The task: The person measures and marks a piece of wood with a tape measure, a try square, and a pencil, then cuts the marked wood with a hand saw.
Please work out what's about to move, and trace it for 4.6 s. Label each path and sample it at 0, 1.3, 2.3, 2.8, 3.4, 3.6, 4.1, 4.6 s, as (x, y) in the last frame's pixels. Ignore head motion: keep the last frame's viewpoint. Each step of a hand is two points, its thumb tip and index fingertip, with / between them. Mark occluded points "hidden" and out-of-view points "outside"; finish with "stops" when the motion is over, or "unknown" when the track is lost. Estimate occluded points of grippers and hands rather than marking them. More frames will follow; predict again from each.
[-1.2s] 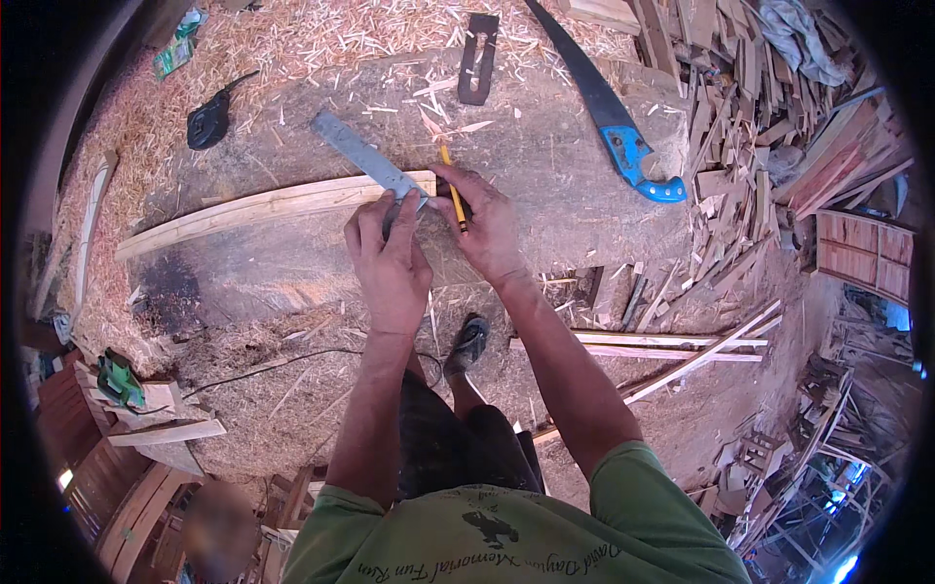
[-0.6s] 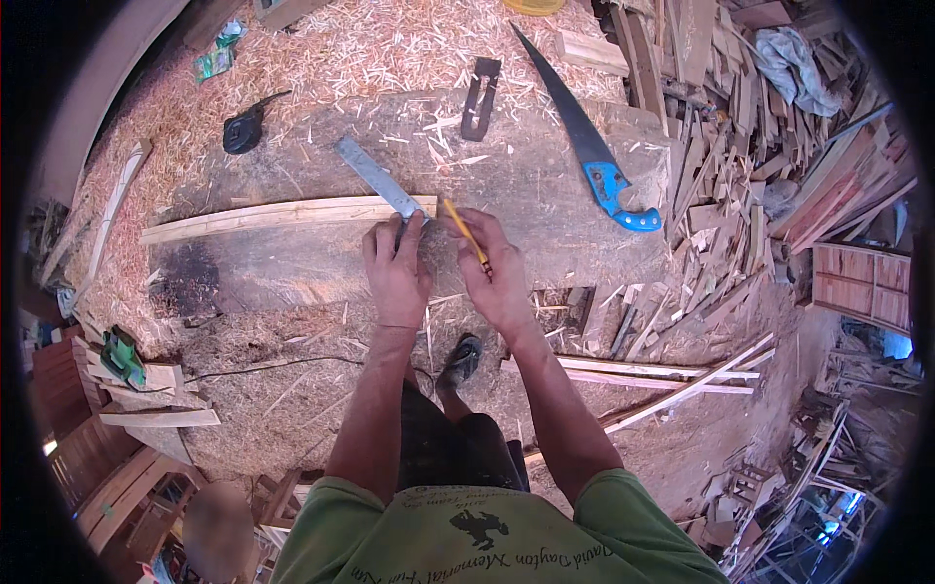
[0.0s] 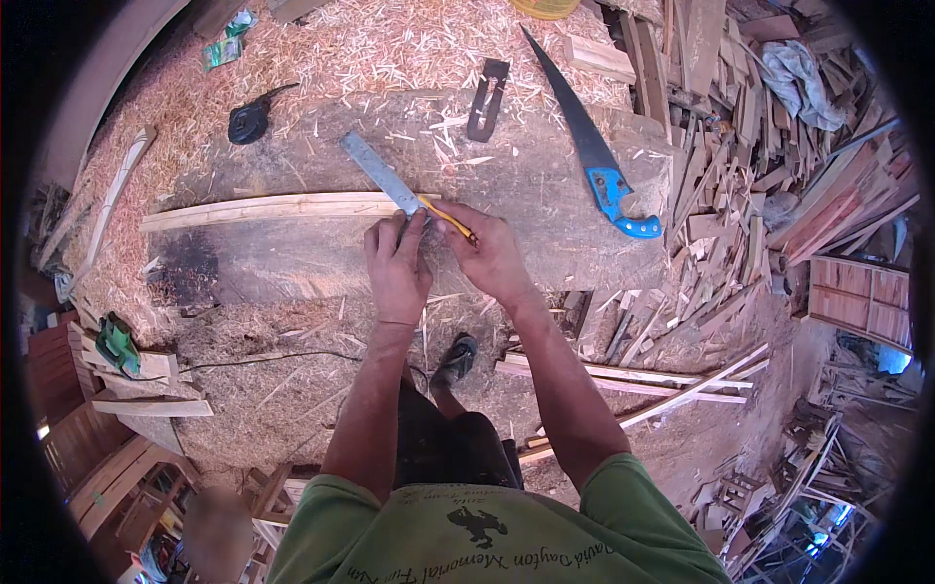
metal try square: (386, 178) (384, 181) (395, 198) (403, 210) stops
yellow pencil: (447, 219) (477, 251) (455, 193) (465, 202) (472, 283) (474, 282) (452, 248) (433, 262)
left hand: (413, 250)/(422, 211) (411, 254)/(420, 213) (365, 156)/(378, 145) (388, 173)/(395, 149) (396, 172)/(400, 150) (397, 173)/(401, 149) (396, 173)/(403, 148) (395, 178)/(398, 157)
right hand: (443, 225)/(438, 203) (473, 253)/(461, 225) (445, 207)/(440, 186) (453, 213)/(452, 191) (474, 287)/(479, 269) (475, 288)/(480, 269) (449, 256)/(455, 231) (441, 274)/(437, 252)

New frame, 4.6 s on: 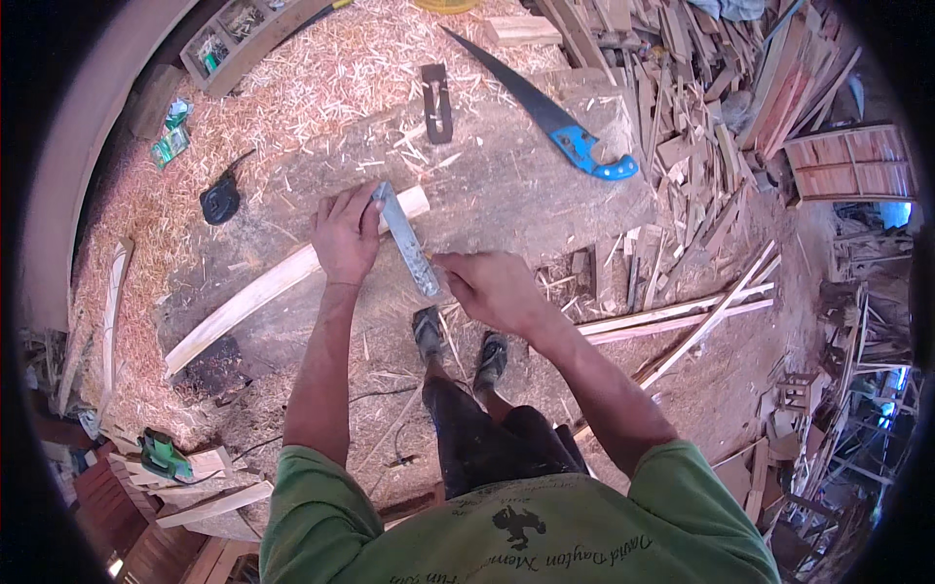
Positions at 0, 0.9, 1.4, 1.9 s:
metal try square: (402, 229) (358, 97) stops
left hand: (379, 204)/(375, 183) (377, 223)/(368, 202) (371, 213)/(366, 199) (379, 242)/(368, 202)

